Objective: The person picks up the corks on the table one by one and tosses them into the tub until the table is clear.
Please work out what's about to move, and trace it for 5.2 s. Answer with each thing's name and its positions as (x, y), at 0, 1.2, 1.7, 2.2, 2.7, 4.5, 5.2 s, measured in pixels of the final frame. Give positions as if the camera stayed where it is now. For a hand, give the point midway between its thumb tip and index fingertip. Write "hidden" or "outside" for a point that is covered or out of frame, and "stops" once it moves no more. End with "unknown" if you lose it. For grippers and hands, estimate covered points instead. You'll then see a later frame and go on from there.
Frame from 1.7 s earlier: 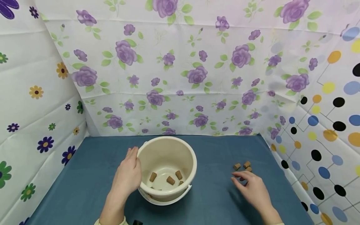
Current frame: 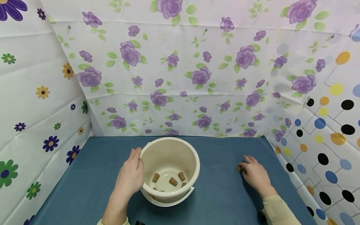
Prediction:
brown cork: (240, 168) (231, 167) (228, 168) (229, 169) (224, 169) (214, 165) (210, 162)
right hand: (237, 167) (228, 168) (225, 169) (226, 170) (221, 169) (211, 166) (207, 162)

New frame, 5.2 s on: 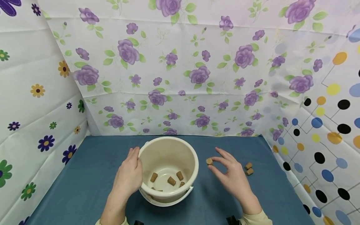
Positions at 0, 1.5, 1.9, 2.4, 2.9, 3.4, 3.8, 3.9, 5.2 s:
brown cork: (209, 161) (200, 159) (196, 159) (191, 161) (189, 162) (187, 163) hidden hidden (172, 167)
right hand: (206, 162) (197, 159) (193, 160) (189, 161) (187, 162) (185, 163) unknown

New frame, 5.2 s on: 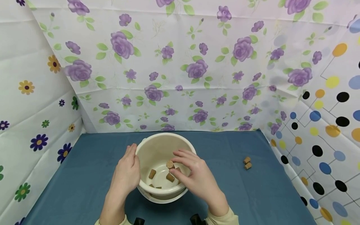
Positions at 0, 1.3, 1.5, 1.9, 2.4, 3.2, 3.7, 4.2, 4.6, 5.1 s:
brown cork: (170, 165) (166, 167) (167, 183) (166, 170) stops
right hand: (168, 165) (165, 165) (166, 165) (166, 165) (169, 164) (192, 156) (206, 156) (215, 159) (222, 161) (231, 162)

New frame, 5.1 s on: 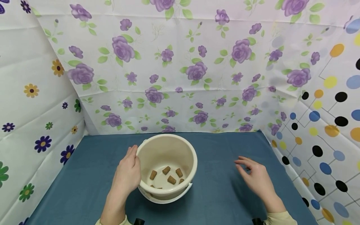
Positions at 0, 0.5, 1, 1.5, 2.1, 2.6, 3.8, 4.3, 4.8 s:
right hand: (231, 162) (238, 162) (242, 162) (247, 163) (247, 165) (244, 167) (246, 169) (247, 170) (250, 171)

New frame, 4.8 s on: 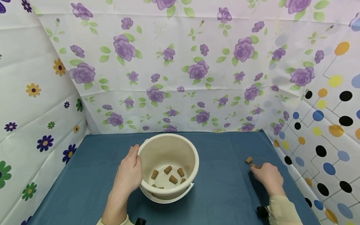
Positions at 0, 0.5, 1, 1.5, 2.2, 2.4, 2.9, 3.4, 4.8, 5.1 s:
brown cork: (253, 166) (256, 165) (251, 161) (246, 160) (243, 161) (243, 161) (234, 158) (225, 155) (209, 153) (202, 153)
right hand: (252, 171) (254, 170) (248, 164) (242, 163) (239, 164) (238, 163) (230, 161) (222, 158) (206, 157) (200, 157)

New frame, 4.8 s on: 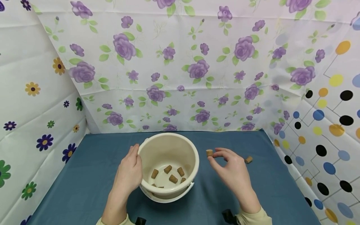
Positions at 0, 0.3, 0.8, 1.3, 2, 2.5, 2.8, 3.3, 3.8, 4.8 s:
brown cork: (209, 153) (202, 153) (187, 156) (183, 158) (182, 159) (182, 159) (181, 160) (180, 160) (161, 173) (161, 173)
right hand: (206, 156) (200, 157) (186, 159) (183, 161) (182, 162) (182, 162) (181, 162) (181, 163) (182, 162) (193, 160)

